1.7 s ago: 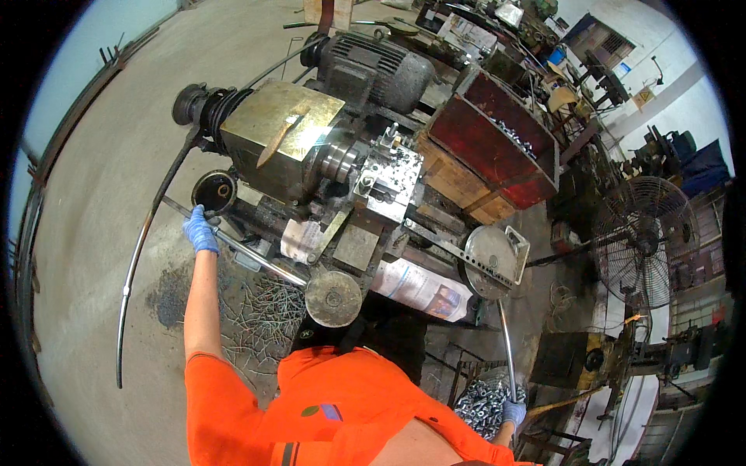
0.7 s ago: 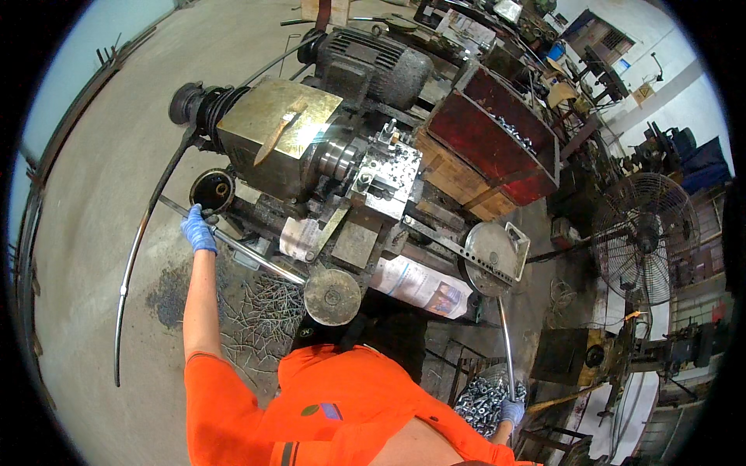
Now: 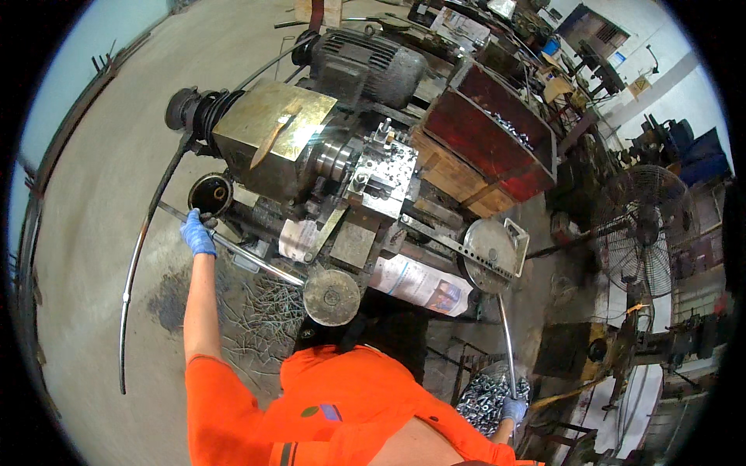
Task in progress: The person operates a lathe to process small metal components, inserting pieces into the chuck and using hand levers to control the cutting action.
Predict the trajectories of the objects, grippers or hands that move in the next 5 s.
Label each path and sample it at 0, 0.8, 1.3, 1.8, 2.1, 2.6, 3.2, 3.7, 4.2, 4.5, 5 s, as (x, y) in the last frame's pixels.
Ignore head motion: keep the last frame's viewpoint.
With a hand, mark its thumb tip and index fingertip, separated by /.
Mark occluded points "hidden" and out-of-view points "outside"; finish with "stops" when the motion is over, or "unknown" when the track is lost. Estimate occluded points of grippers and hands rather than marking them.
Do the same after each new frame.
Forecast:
steel carriage feed lever on large disc: (508, 347) (507, 349) (507, 348) (506, 348) (507, 349) (506, 350) (509, 348) (535, 321) (542, 274) (547, 300) (547, 300)
left hand: (194, 207)/(196, 209) (194, 208)/(197, 211) (194, 208)/(198, 211) (193, 208)/(197, 211) (193, 209)/(197, 211) (192, 209)/(196, 211) (190, 210)/(195, 212) (190, 213)/(195, 214) (195, 212)/(200, 217) (208, 240)/(211, 242) (251, 259)/(246, 262)
right hand: (508, 398)/(515, 399) (504, 399)/(512, 404) (504, 400)/(511, 405) (502, 399)/(513, 405) (502, 402)/(509, 407) (500, 400)/(507, 407) (495, 372)/(507, 375) (524, 325)/(530, 329) (526, 283)/(545, 278) (501, 318)/(513, 318) (479, 323)/(483, 325)

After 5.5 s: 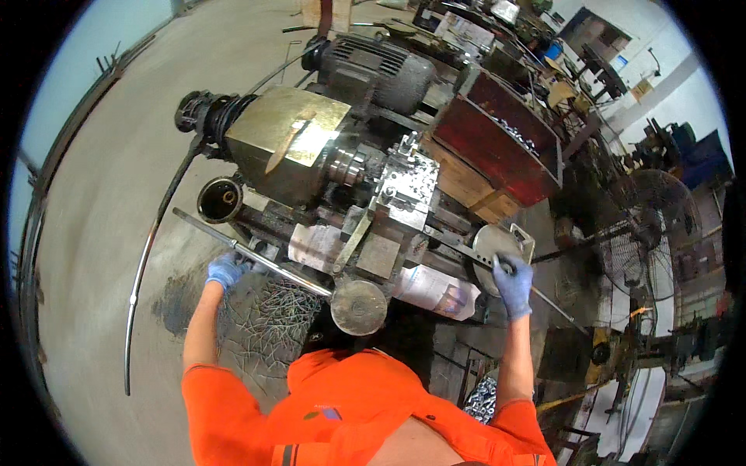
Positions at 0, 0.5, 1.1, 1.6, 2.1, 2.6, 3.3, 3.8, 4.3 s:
long chuck clamping lever: (147, 248) (147, 248) (178, 249) (179, 250) (176, 256) stops
wooden-handled brush: (287, 143) (287, 143) (287, 143) (287, 143) (294, 133) (363, 185) (301, 134) (296, 141) (296, 141)
small shiny metal component: (366, 175) hidden hidden (486, 147) hidden hidden hidden hidden hidden
left hand: (245, 264)/(234, 258) (143, 252)/(140, 255) (188, 270)/(173, 273) (189, 254)/(174, 240) (292, 159)/(283, 135) (359, 199)/(358, 189) (288, 164)/(286, 145) (263, 233)/(254, 220) (267, 237)/(260, 229)
right hand: (493, 260)/(499, 257) (343, 187)/(362, 181) (344, 185)/(366, 178) (476, 149)/(485, 149) (455, 261)/(461, 248) (461, 301)/(462, 293) (472, 312)/(477, 306) (488, 345)/(489, 348) (496, 369)/(493, 377)

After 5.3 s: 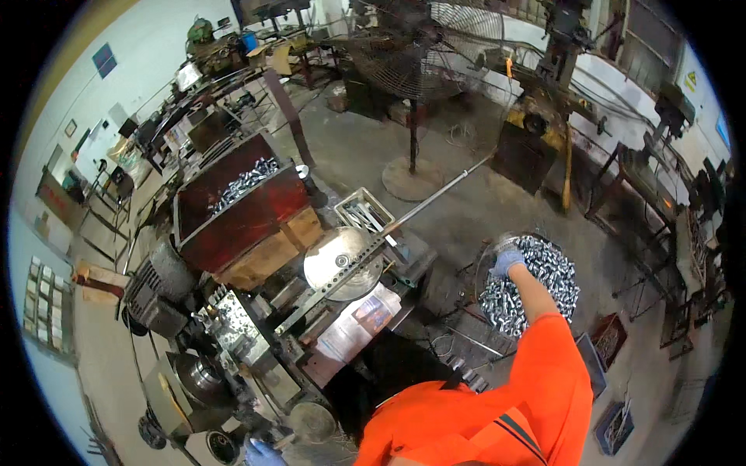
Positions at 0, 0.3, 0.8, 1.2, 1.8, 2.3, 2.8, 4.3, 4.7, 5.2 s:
small shiny metal component: hidden (487, 273) (289, 374) (287, 386) (265, 388) hidden hidden hidden hidden (232, 343)
left hand: (253, 439)/(248, 438) (259, 441)/(255, 438) (269, 400)/(268, 392) (280, 395)/(290, 390) (253, 418)/(258, 407) outside outside outside outside (285, 442)/(283, 445)
right hand: (492, 269)/(499, 255) (479, 278)/(486, 272) (317, 400)/(297, 386) (311, 422)/(291, 409) (280, 420)/(265, 406) (229, 380)/(233, 362) (231, 382)/(230, 359) (226, 378)/(225, 356) (217, 377)/(221, 357) (333, 285)/(335, 276)

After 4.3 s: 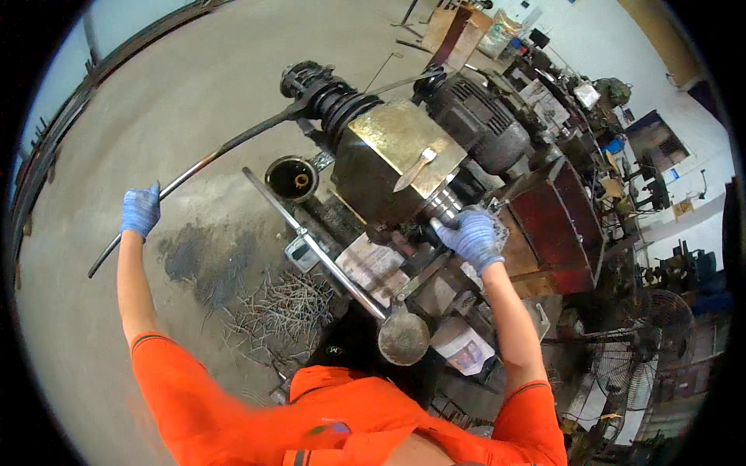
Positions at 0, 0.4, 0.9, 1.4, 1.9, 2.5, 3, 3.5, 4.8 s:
steel carriage feed lever on large disc: (551, 387) (551, 387) (551, 387) (546, 389) (525, 404) (500, 417) stops
long chuck clamping lever: (189, 174) (202, 162) (204, 188) stops
sliding steel tool block: (498, 227) (498, 227) (498, 227) (498, 227) (487, 238) stops
left hand: (154, 201)/(156, 190) (183, 180)/(178, 174) (287, 244)/(282, 239) (268, 222)/(263, 211) (266, 178)/(265, 185) stops
right hand: (435, 224)/(454, 222) (448, 220)/(459, 221) (522, 334)/(527, 334) (534, 379)/(545, 376) (517, 400)/(523, 404) (486, 457)/(491, 463) stops

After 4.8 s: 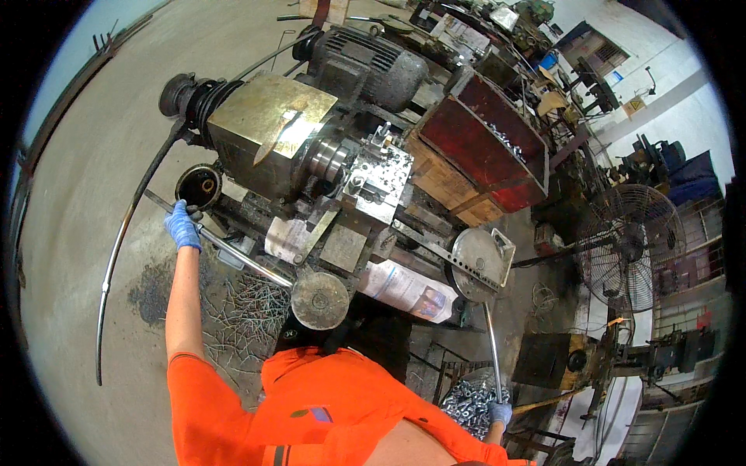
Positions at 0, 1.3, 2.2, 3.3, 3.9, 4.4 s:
chrome cross-slide lever with round hub: (218, 241) (206, 245) stops
right hand: (492, 403)/(501, 406) (489, 404)/(495, 411) (484, 407)/(492, 412) (481, 412)/(487, 416) stops

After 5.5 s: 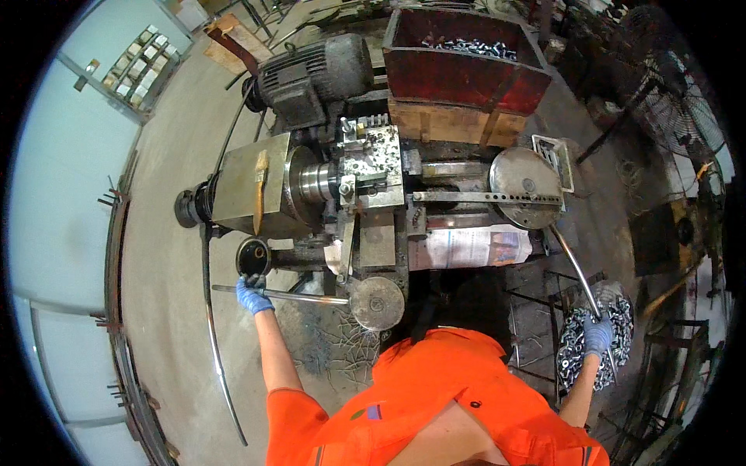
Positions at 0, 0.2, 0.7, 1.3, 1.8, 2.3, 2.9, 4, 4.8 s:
steel carriage feed lever on large disc: (586, 287) (586, 284) (610, 228) (598, 212) stops
sliding steel tool block: (371, 164) (374, 160) (376, 157) (333, 181) stops
small shiny metal component: hidden hidden (333, 181) (333, 181) (333, 181) (333, 181) hidden (332, 191) (368, 251)
left hand: (239, 277)/(245, 274) (241, 277)/(247, 275) (241, 281)/(247, 279) (254, 293)/(266, 293) (315, 281)/(311, 287) (311, 293)/(307, 295) (207, 329)/(205, 331) (288, 288)/(284, 279) (356, 254)/(373, 246)
right hand: (589, 317)/(605, 315) (586, 312)/(599, 311) (603, 226)/(612, 226) (571, 229)/(588, 218) (542, 274)/(549, 273) (538, 237)/(544, 232) (332, 201)/(344, 187) (332, 220)/(341, 204) (378, 290)/(371, 272)

